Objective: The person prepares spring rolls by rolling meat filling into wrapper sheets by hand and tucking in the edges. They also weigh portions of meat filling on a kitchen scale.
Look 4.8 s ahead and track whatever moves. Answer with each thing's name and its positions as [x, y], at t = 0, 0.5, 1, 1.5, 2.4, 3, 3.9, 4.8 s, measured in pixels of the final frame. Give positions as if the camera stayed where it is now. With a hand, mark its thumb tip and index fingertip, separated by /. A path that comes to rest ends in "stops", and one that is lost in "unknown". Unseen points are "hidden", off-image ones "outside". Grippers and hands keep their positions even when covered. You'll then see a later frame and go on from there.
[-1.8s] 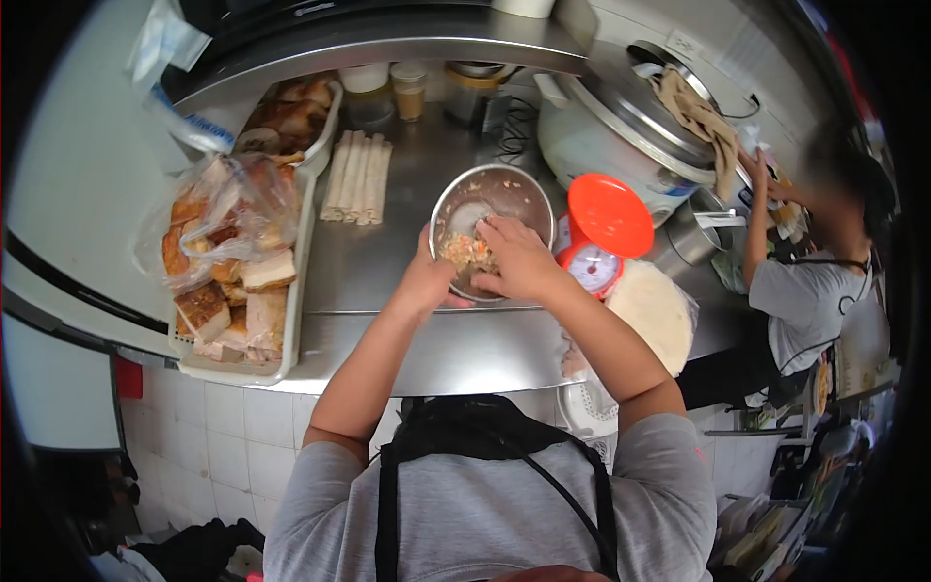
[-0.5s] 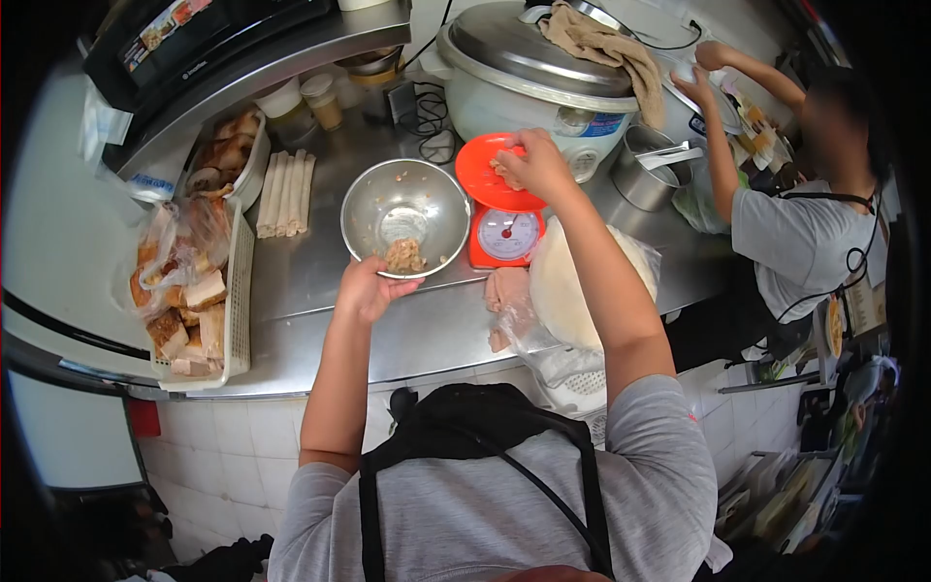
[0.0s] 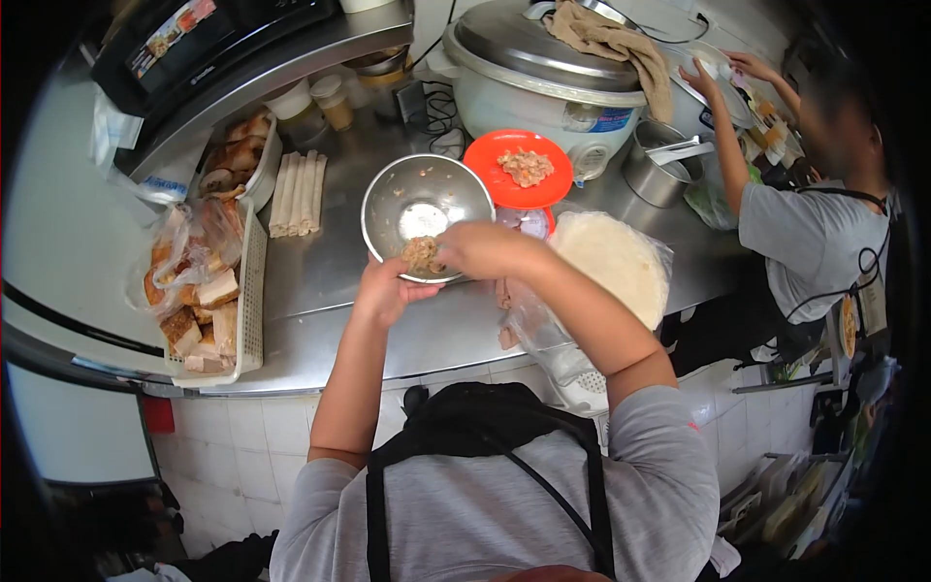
stainless steel mixing bowl: [426, 215] [411, 243] [317, 280] [291, 284] stops
round spring roll wrapper sheet: [611, 269] [611, 269] [611, 269] [611, 269] [621, 282] [617, 276] [416, 268] [404, 312]
left hand: [405, 261]/[417, 245] [385, 284]/[403, 277] [309, 313]/[323, 304] [334, 311]/[346, 311] [616, 318]/[614, 317] [607, 291]/[605, 295] [377, 211]/[372, 214] [356, 325]/[345, 326]
right hand: [442, 258]/[447, 253] [427, 295]/[417, 291] [522, 139]/[514, 147] [611, 225]/[606, 223] [668, 349]/[665, 344] [638, 312]/[645, 296] [468, 254]/[465, 235] [371, 351]/[370, 339]

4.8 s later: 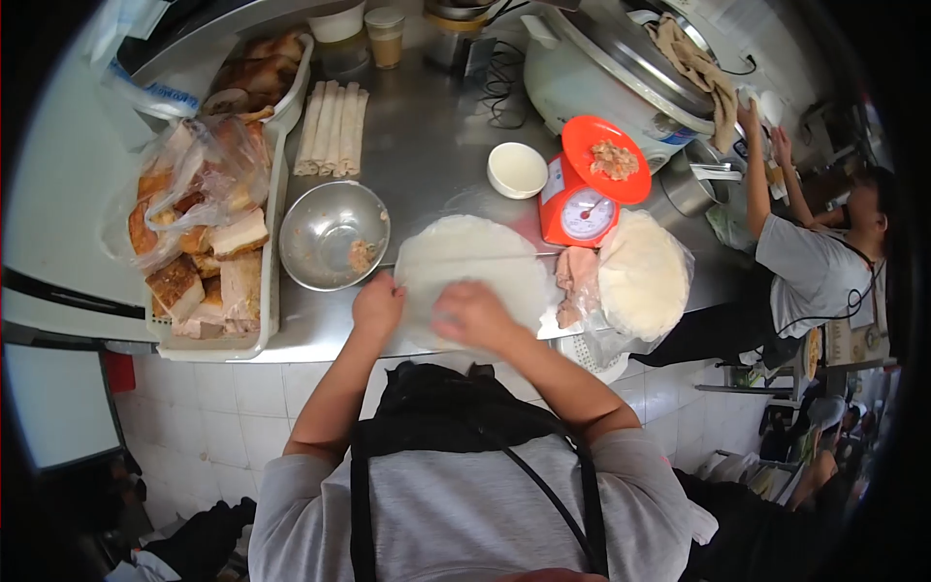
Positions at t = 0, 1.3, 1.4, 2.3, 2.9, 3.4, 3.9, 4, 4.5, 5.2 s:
portion of meat filling: [612, 160] [488, 243] [449, 292] [467, 292] [466, 295] [472, 292] [473, 291] [477, 291] [484, 292] [487, 290]
left hand: [405, 290]/[390, 289] [387, 292]/[375, 298] [390, 302]/[373, 301] [452, 310]/[461, 278] [458, 302]/[465, 274] [460, 304]/[464, 281] [467, 301]/[470, 281] [464, 299]/[467, 279] [479, 299]/[482, 280] [477, 298]/[482, 275]
right hand: [440, 323]/[441, 310] [489, 261]/[482, 238] [452, 292]/[454, 273] [469, 303]/[472, 278] [462, 313]/[461, 284] [477, 300]/[479, 280] [474, 304]/[475, 287] [473, 298]/[479, 278] [484, 299]/[487, 283] [490, 301]/[488, 278]

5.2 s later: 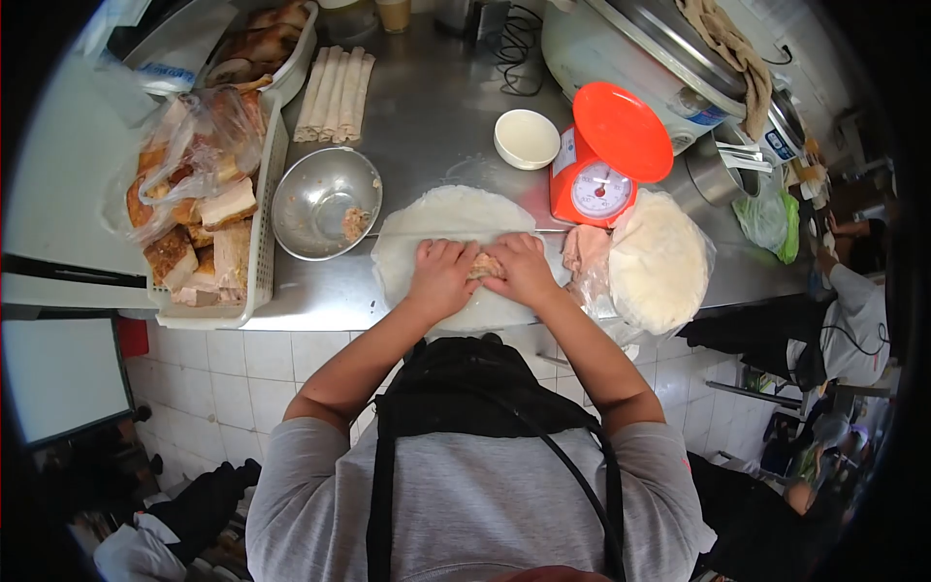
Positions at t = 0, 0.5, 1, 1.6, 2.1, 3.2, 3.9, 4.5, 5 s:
portion of meat filling: [484, 266] [488, 264] [497, 266] [502, 264] [497, 266] [479, 263] [447, 265] [438, 264] [427, 265]
left hand: [473, 274]/[479, 250] [492, 273]/[494, 257] [498, 276]/[503, 253] [508, 272]/[512, 258] [513, 274]/[520, 253] [457, 278]/[460, 257] [435, 280]/[439, 256] [428, 279]/[430, 245] [416, 275]/[416, 254]
right hand: [488, 278]/[487, 253] [496, 280]/[497, 258] [508, 277]/[504, 256] [519, 274]/[520, 257] [524, 278]/[525, 257] [504, 279]/[503, 256] [454, 278]/[451, 258] [440, 280]/[433, 254] [428, 273]/[425, 256]

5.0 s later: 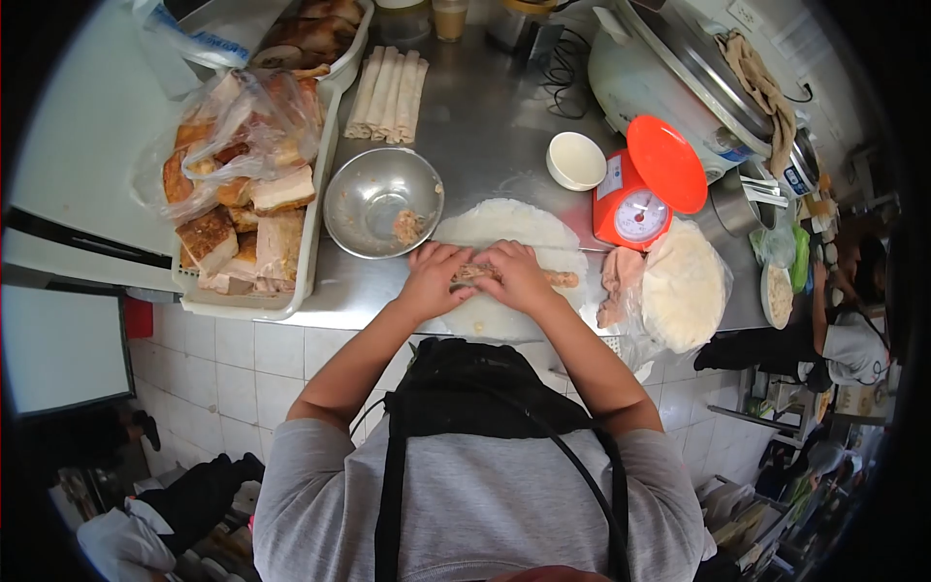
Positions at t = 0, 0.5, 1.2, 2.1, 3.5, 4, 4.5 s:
portion of meat filling: [480, 274] [481, 274] [478, 272] [479, 271] [511, 274] stops
left hand: [468, 283]/[471, 261] [459, 285]/[463, 255] [443, 277]/[445, 257] [454, 282]/[455, 257] [466, 321]/[466, 284] [460, 335]/[473, 309] [486, 301]/[481, 294]
right hand: [481, 282]/[480, 264] [467, 282]/[467, 264] [455, 280]/[457, 263] [480, 281]/[482, 264] [558, 328]/[563, 284] [553, 353]/[548, 308] [524, 332]/[526, 302]

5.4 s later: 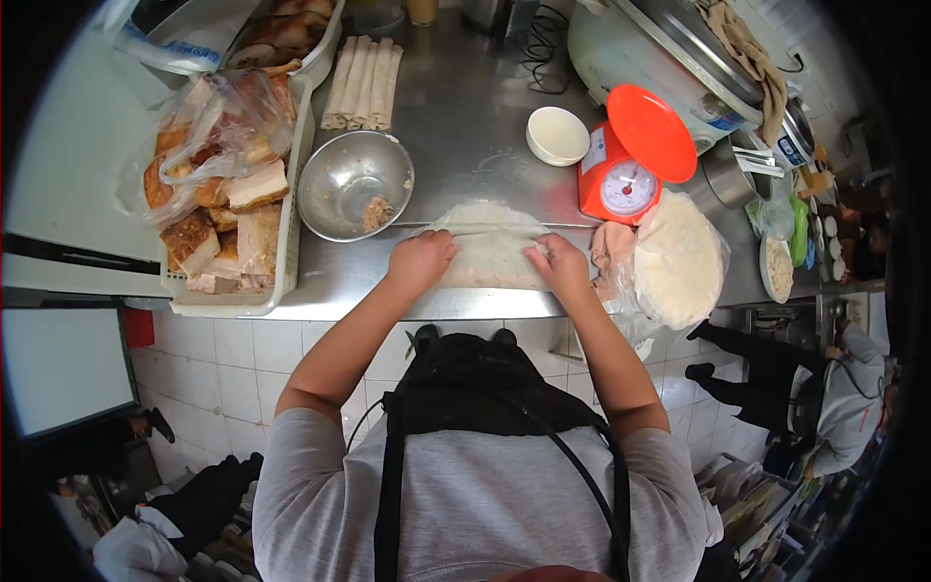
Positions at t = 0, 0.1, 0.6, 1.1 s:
left hand: [453, 253]/[441, 248] [455, 251]/[442, 246] [454, 245]/[441, 237] [465, 238]/[455, 218]
right hand: [532, 256]/[538, 242] [533, 250]/[541, 236] [495, 285]/[492, 267] [474, 289]/[473, 268]

